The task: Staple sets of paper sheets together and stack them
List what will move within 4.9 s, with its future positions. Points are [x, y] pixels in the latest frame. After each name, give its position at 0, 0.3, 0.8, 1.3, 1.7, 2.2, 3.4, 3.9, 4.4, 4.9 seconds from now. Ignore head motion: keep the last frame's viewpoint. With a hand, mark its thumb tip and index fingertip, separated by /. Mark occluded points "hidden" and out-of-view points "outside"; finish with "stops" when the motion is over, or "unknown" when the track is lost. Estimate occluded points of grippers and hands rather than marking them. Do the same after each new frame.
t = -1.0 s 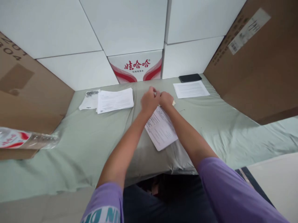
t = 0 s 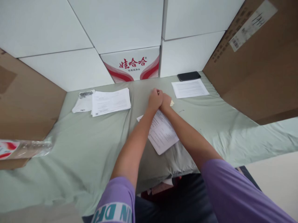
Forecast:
cream stapler: [169, 103] [168, 107] [167, 114] stops
set of printed paper sheets: [161, 133] [160, 132] [160, 129] [165, 114] [172, 114] [173, 114] [190, 88] stops
left hand: [158, 92]/[160, 94] [157, 111]/[153, 106] [153, 111]/[149, 111] [147, 105]/[145, 105] [155, 108]/[155, 107] [155, 109]/[155, 106] [157, 107]/[158, 110] [156, 108]/[157, 110] [148, 106]/[149, 106] [124, 110]/[124, 107]

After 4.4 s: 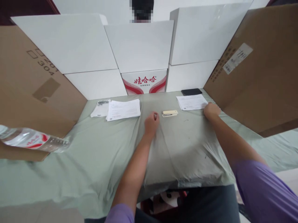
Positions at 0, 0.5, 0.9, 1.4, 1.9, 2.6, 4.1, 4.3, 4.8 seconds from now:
set of printed paper sheets: [124, 109] [124, 110] [128, 110] [160, 105] [163, 103] [162, 104] [161, 106] stops
left hand: [156, 114]/[156, 114] [134, 116]/[134, 114] [130, 109]/[131, 113] [139, 115]/[138, 110] unknown
right hand: [207, 107]/[208, 106] [165, 110]/[166, 111] [154, 115]/[155, 117] [165, 110]/[165, 106] [169, 111]/[169, 107] [168, 112]/[168, 106] [166, 112]/[166, 108] stops

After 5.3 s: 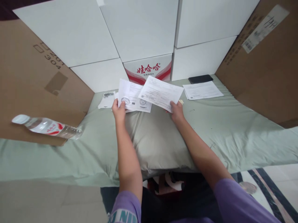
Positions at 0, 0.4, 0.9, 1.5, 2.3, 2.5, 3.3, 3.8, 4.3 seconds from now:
set of printed paper sheets: [161, 94] [154, 107] [158, 101] [152, 105] [154, 104] [155, 103] [155, 105] stops
paper sheet with round stamps: [133, 97] [139, 97] [139, 99] hidden hidden hidden hidden hidden hidden
left hand: [124, 102]/[122, 98] [136, 106]/[133, 99] [139, 106]/[139, 105] [140, 107]/[137, 98] [146, 105]/[144, 101] [145, 104]/[145, 102] unknown
right hand: [170, 101]/[169, 98] [164, 102]/[162, 101] [169, 100]/[171, 101] [165, 102]/[166, 100] [165, 104]/[163, 102] [165, 106]/[162, 105] [186, 96]/[185, 97] [191, 97]/[191, 98] [189, 98]/[190, 98]

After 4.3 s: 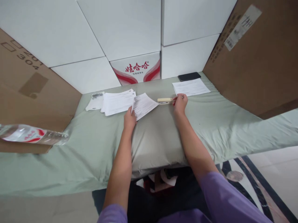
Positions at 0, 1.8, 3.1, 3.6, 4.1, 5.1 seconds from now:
set of printed paper sheets: [144, 106] [144, 106] [141, 103] [141, 103] [141, 103] [133, 104]
left hand: [134, 110]/[133, 106] [137, 112]/[135, 106] [129, 100]/[123, 99] [165, 91]/[165, 92] [163, 90]/[163, 91] [116, 109]/[113, 108]
right hand: [178, 95]/[178, 96] [162, 94]/[162, 95] [160, 94]/[159, 94] unknown

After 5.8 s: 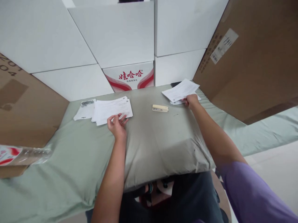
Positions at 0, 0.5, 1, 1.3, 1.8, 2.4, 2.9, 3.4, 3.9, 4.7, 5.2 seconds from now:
set of printed paper sheets: [114, 110] [113, 109] [113, 110] [113, 109] [117, 104] [106, 103] [109, 107] [128, 99] [140, 94] [142, 91] [130, 109]
left hand: [117, 115]/[115, 116] [108, 119]/[104, 119] [107, 121]/[99, 123] [106, 121]/[99, 123] [101, 118]/[101, 120] [101, 113]/[84, 114] [96, 116]/[94, 111] [108, 115]/[110, 114] [112, 121]/[112, 115] [107, 121]/[109, 119] [98, 125]/[94, 122]
right hand: [187, 96]/[186, 95] [180, 102]/[181, 104] [130, 112]/[131, 114] [132, 111]/[132, 112] [136, 103]/[135, 104] [124, 105]/[124, 106] [130, 107]/[130, 99] [137, 99]/[136, 99] [144, 102]/[142, 98] [144, 97]/[145, 92] [137, 110]/[133, 106]

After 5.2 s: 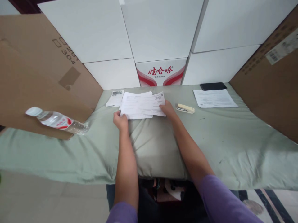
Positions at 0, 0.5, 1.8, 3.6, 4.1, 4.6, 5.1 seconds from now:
cream stapler: [186, 108] [186, 108] [186, 108] hidden [178, 110] stops
set of printed paper sheets: [154, 105] [142, 107] [147, 107] [154, 110] [157, 112] stops
left hand: [124, 115]/[121, 111] [131, 112]/[128, 110] [139, 109]/[138, 107] [144, 114]/[145, 113] [148, 115]/[149, 114] stops
right hand: [160, 107]/[157, 102] [154, 108]/[151, 102] [159, 108]/[156, 106] unknown

